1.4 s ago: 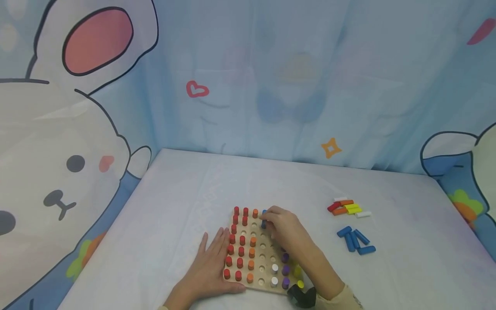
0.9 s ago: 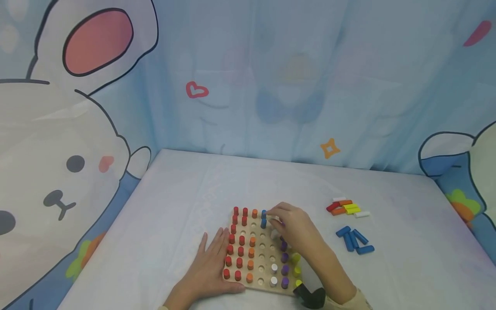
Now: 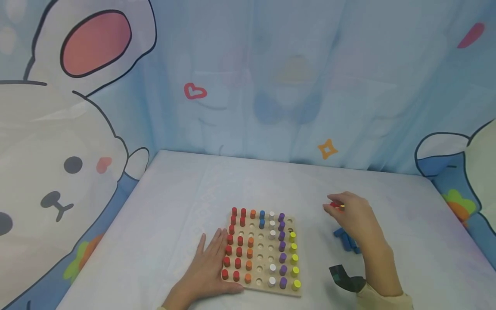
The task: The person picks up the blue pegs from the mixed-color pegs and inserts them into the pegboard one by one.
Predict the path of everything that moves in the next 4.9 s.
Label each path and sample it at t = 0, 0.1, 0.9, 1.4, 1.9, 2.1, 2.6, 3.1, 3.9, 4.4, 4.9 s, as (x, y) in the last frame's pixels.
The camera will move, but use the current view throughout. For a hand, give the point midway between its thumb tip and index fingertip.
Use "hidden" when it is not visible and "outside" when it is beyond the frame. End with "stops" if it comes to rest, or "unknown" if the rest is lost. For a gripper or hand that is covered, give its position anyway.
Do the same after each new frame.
blue wooden peg: (358, 237) (358, 237) (358, 237) (358, 237) (355, 234) (354, 232) (354, 232) (353, 231) (350, 228) stops
right hand: (337, 202) (341, 205) (357, 219) (365, 228) (364, 229) (365, 227) (363, 229) (361, 229) (359, 226) stops

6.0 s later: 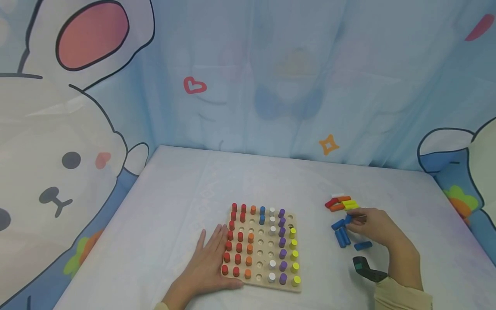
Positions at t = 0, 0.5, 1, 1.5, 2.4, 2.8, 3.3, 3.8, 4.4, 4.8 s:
blue wooden peg: (348, 220) (348, 218) (349, 219) (347, 221) (342, 214) (339, 214) (332, 211) (324, 211) (316, 211) (313, 210)
right hand: (357, 220) (355, 218) (354, 219) (356, 220) (355, 211) (353, 209) (347, 210) (339, 207) (330, 207) (328, 208)

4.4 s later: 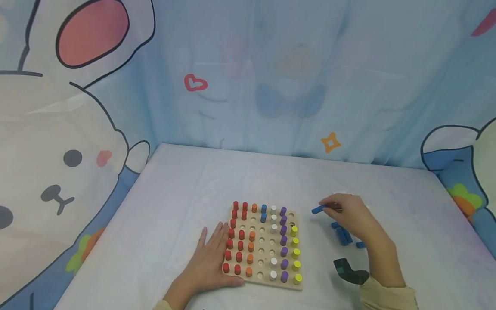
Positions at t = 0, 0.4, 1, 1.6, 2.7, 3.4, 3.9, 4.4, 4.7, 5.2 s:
blue wooden peg: (318, 209) (315, 209) (309, 209) (299, 212) (276, 221) (267, 226) (263, 227) stops
right hand: (332, 206) (330, 206) (323, 207) (314, 211) (289, 221) (278, 227) stops

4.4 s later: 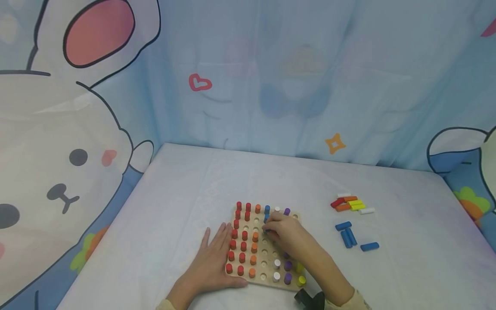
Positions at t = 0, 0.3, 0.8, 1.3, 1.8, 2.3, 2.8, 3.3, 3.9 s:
right hand: (278, 230) (277, 228) (278, 228) (278, 227) (288, 219) (313, 209) (343, 204) (350, 205) (354, 211)

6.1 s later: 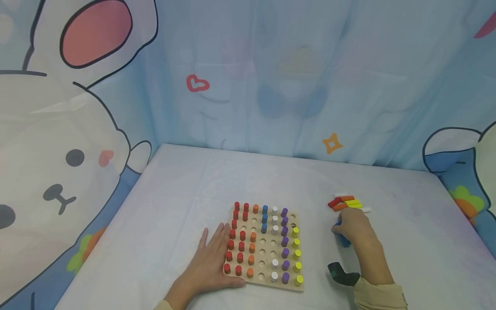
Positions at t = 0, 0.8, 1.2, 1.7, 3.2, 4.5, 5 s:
blue wooden peg: (339, 220) (340, 219) (338, 219) (338, 218) (334, 215) (330, 214) (328, 213)
right hand: (347, 225) (346, 221) (346, 221) (346, 219) (342, 215) (339, 213) (337, 213)

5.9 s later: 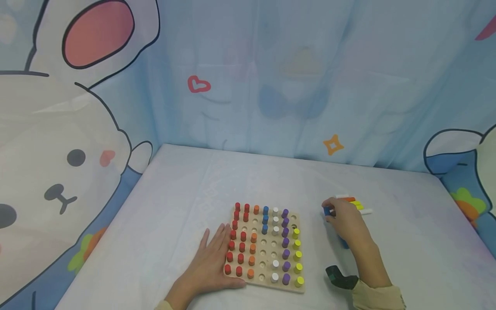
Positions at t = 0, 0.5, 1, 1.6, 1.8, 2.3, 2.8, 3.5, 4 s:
blue wooden peg: (326, 211) (323, 212) (322, 212) (320, 212) (320, 212) (316, 211) (312, 212) (307, 213) (300, 215)
right hand: (336, 211) (331, 211) (330, 211) (329, 209) (328, 208) (324, 207) (321, 208) (316, 210) (309, 212)

